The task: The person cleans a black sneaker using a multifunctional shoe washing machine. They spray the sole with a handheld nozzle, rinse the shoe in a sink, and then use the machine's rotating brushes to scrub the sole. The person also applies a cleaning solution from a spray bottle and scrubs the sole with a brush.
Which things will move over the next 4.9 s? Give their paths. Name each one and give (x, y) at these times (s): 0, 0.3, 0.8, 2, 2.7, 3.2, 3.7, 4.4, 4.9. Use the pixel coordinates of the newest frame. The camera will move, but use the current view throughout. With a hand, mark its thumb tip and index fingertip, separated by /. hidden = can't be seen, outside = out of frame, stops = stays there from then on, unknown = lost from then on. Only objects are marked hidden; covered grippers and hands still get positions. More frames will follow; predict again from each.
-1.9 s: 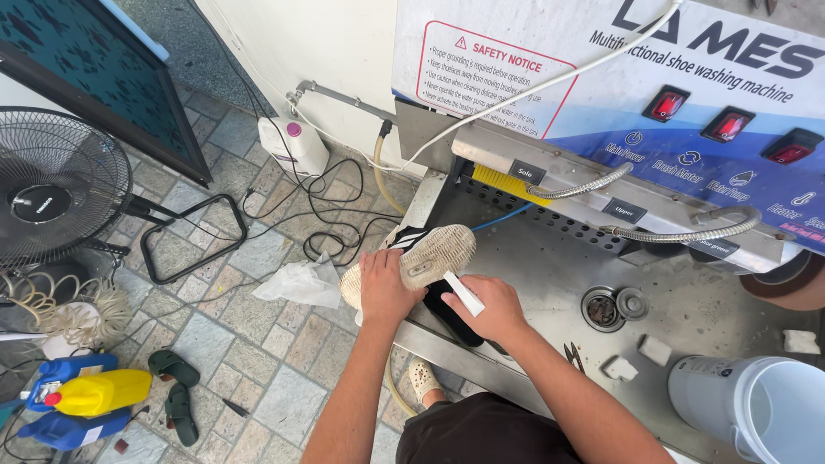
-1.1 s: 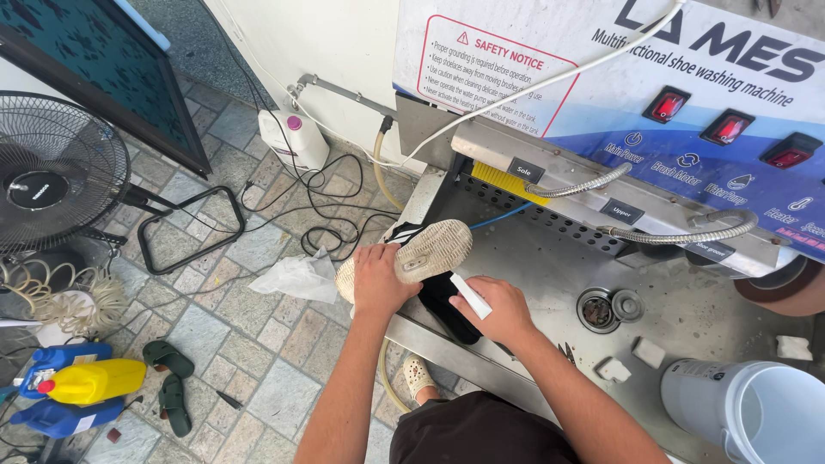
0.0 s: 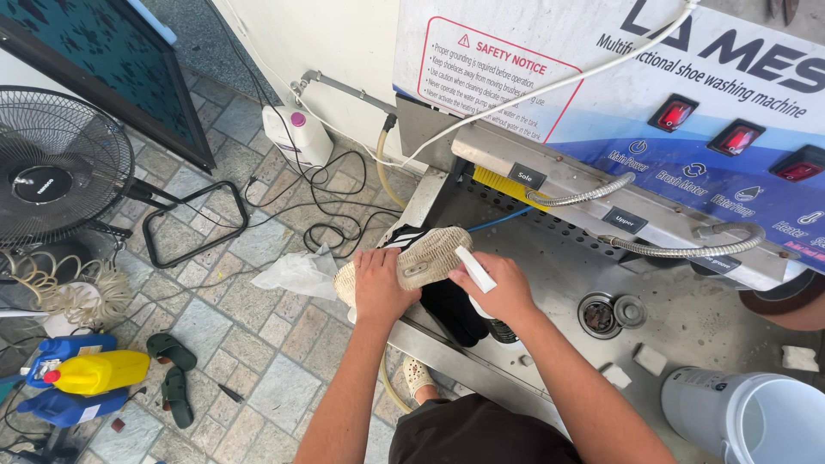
black sneaker with white stripes and beige sole: (406, 264) (407, 263) (406, 262) (427, 214) (428, 214) (424, 215) (423, 220) (494, 276) (534, 277)
spray bottle with white trigger head: (491, 303) (504, 303) (470, 325) (499, 340) (471, 332) (483, 337) (502, 317) (688, 328) (695, 331)
left hand: (416, 290)/(397, 250) (415, 289)/(397, 250) (418, 289)/(396, 249) (451, 216)/(403, 208) (454, 208)/(408, 211) (450, 205)/(410, 214) (446, 211)/(405, 212) (508, 292)/(483, 252) (535, 303)/(533, 268)
right hand: (453, 272)/(465, 274) (467, 272)/(477, 269) (426, 301)/(440, 298) (452, 327)/(461, 317) (420, 331)/(426, 311) (439, 326)/(447, 319) (488, 305)/(494, 288) (704, 314)/(723, 316) (707, 322)/(730, 328)

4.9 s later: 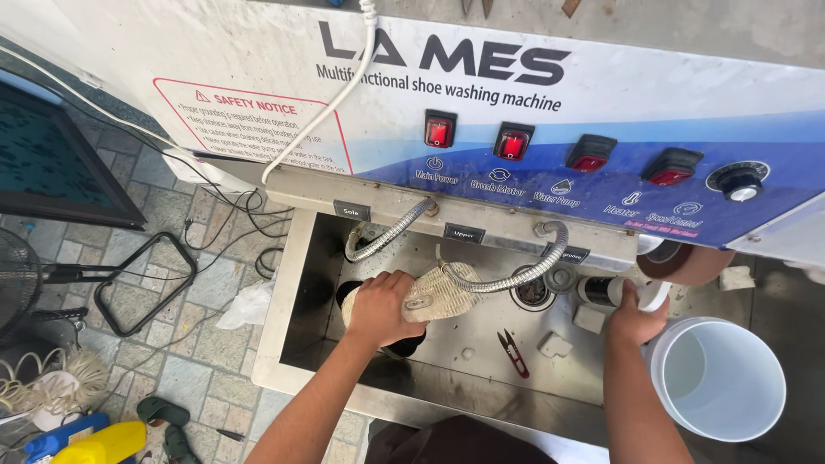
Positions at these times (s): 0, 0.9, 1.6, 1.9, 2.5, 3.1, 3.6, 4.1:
black sneaker with white stripes and beige sole: (412, 298) (413, 355) (398, 305) (364, 282) (375, 258) (364, 271) (368, 288) (369, 258)
spray bottle with white trigger head: (616, 293) (585, 295) stops
left hand: (419, 325)/(410, 288) (381, 381)/(418, 347) (317, 253)/(364, 245) (338, 222)/(378, 225) (355, 180)/(389, 185) (343, 206)/(379, 211) (353, 226)/(384, 230) (345, 186)/(380, 192)
right hand: (627, 280)/(651, 280) (475, 348)/(450, 346) (446, 310)/(413, 305) (395, 304)/(384, 291) (388, 263)/(377, 257) (381, 282)/(377, 267) (387, 297)/(384, 281) (387, 252)/(375, 248)

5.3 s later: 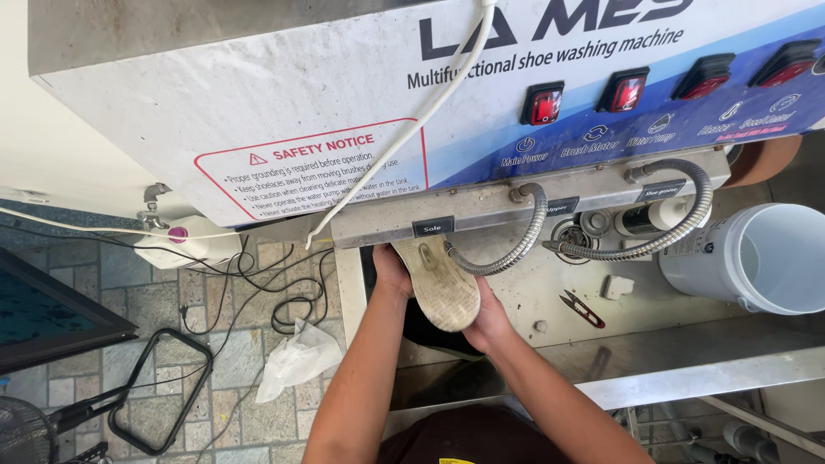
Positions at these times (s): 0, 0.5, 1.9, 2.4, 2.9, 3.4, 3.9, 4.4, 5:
black sneaker with white stripes and beige sole: (437, 268) (462, 307) (437, 266) (444, 278) (435, 274) (448, 287) (438, 300) (459, 260) (476, 246)
left hand: (382, 225)/(414, 214) (393, 274)/(418, 256) (425, 286)/(421, 273) (443, 326)/(430, 305) (423, 303)/(416, 283) (440, 339)/(428, 310) (387, 336)/(386, 311) (371, 256)/(396, 235) (375, 215)/(397, 190)
right hand: (474, 269)/(447, 266) (501, 305)/(477, 298) (442, 224)/(421, 241) (441, 226)/(422, 248) (459, 208)/(428, 224) (467, 217)/(441, 233) (502, 258)/(467, 255) (515, 251)/(501, 247) (513, 225)/(503, 218)

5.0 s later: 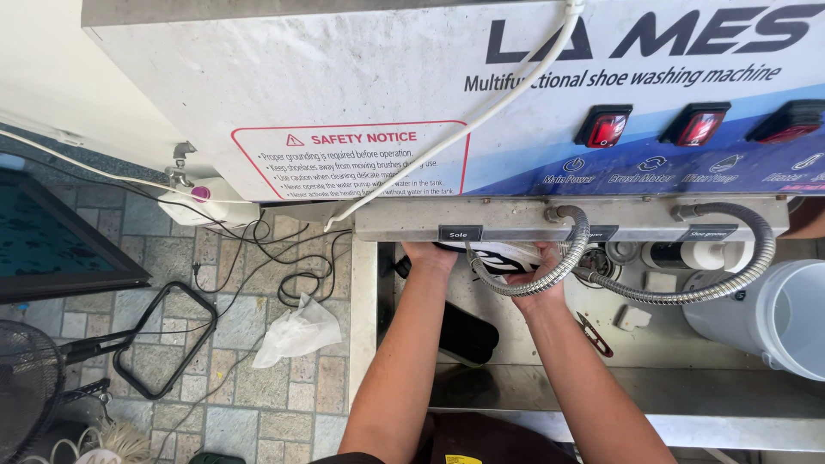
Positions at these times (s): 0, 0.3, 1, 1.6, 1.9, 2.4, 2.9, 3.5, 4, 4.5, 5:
black sneaker with white stripes and beige sole: (496, 255) (492, 250) (492, 250) (483, 256) (492, 268) (493, 264) (493, 255) (484, 268) stops
left hand: (398, 210)/(424, 187) (394, 205)/(421, 185) (393, 203)/(420, 183) (395, 227)/(421, 206) (407, 260)/(437, 242) (480, 267)/(453, 236) (466, 243)/(454, 220) (476, 275)/(451, 240) (487, 245)/(476, 228) (488, 246)/(475, 230) (477, 243)/(470, 226)
right hand: (538, 239)/(528, 230) (542, 225)/(522, 216) (548, 217)/(520, 208) (556, 240)/(534, 227) (574, 261)/(551, 238) (532, 265)/(511, 259) (526, 242)/(513, 237) (528, 270)/(512, 257) (528, 258)/(506, 253) (530, 253)/(511, 254) (522, 248)/(503, 245)

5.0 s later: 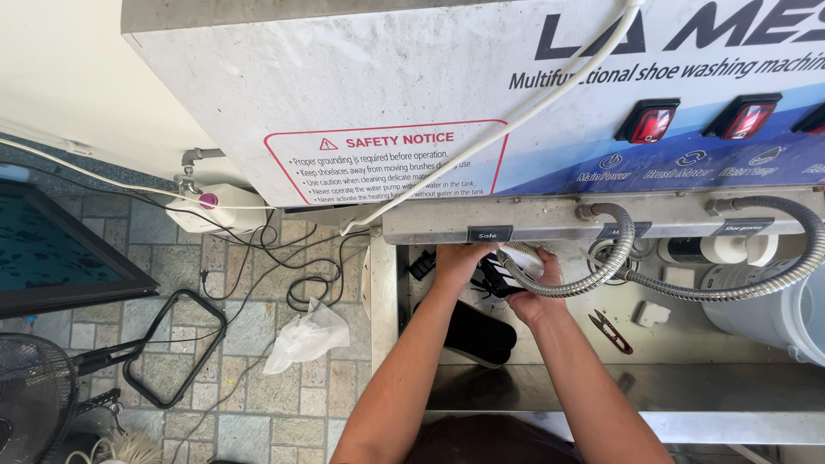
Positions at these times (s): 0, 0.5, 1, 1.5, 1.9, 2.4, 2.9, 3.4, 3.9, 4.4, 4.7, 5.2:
black sneaker with white stripes and beige sole: (505, 268) (507, 270) (503, 273) (496, 271) (496, 271) (496, 270) (497, 269) (500, 271) (487, 264) (493, 254) (492, 255) (490, 262)
left hand: (496, 244)/(488, 227) (505, 246)/(473, 222) (491, 292)/(472, 261) (475, 265)/(462, 243) (476, 267)/(464, 242) (480, 277)/(462, 244) (478, 271)/(462, 239) (481, 280)/(464, 244) (407, 239)/(430, 220) (401, 213)/(431, 191) (405, 209)/(433, 190) (409, 230)/(438, 208)
right hand: (541, 248)/(520, 245) (543, 251)/(523, 252) (554, 272)/(530, 261) (545, 272)/(518, 260) (540, 276)/(516, 258) (546, 272)/(514, 258) (549, 271)/(514, 257) (549, 273)/(517, 260) (537, 257)/(518, 250) (547, 225)/(521, 221) (545, 222)/(520, 218) (546, 252)/(534, 243)

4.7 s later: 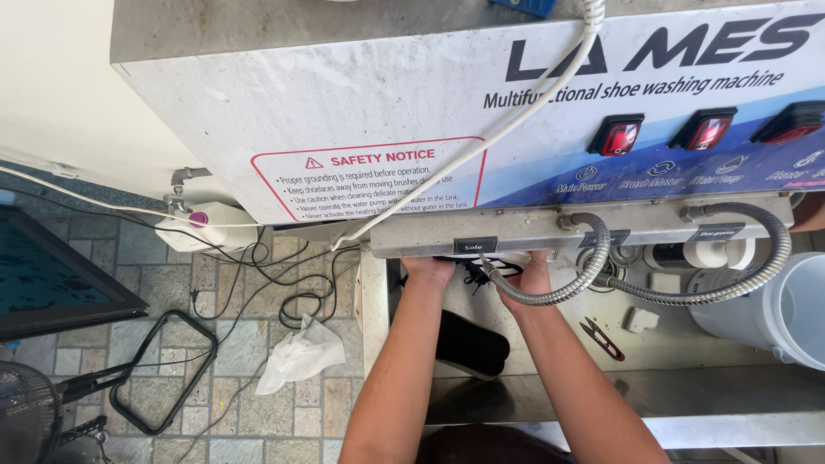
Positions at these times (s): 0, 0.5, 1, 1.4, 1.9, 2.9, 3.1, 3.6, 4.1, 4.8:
black sneaker with white stripes and beige sole: (485, 266) (482, 273) (483, 267) (481, 269) (461, 288) (427, 281) (422, 284) (422, 288) (423, 290) (434, 291)
left hand: (398, 222)/(425, 204) (401, 243)/(430, 220) (387, 231)/(412, 206) (383, 232)/(412, 208) (386, 286)/(402, 278) (395, 286)/(376, 268) (388, 283)/(379, 276) (388, 297)/(377, 277) (390, 307)/(376, 277) (405, 325)/(385, 275)
right hand: (534, 232)/(511, 229) (537, 262)/(526, 253) (550, 238)/(516, 228) (552, 239)/(518, 226) (546, 266)/(505, 252) (457, 260)/(455, 257) (450, 263)/(447, 266) (441, 275)/(446, 260) (441, 277)/(445, 261) (461, 295)/(459, 274)

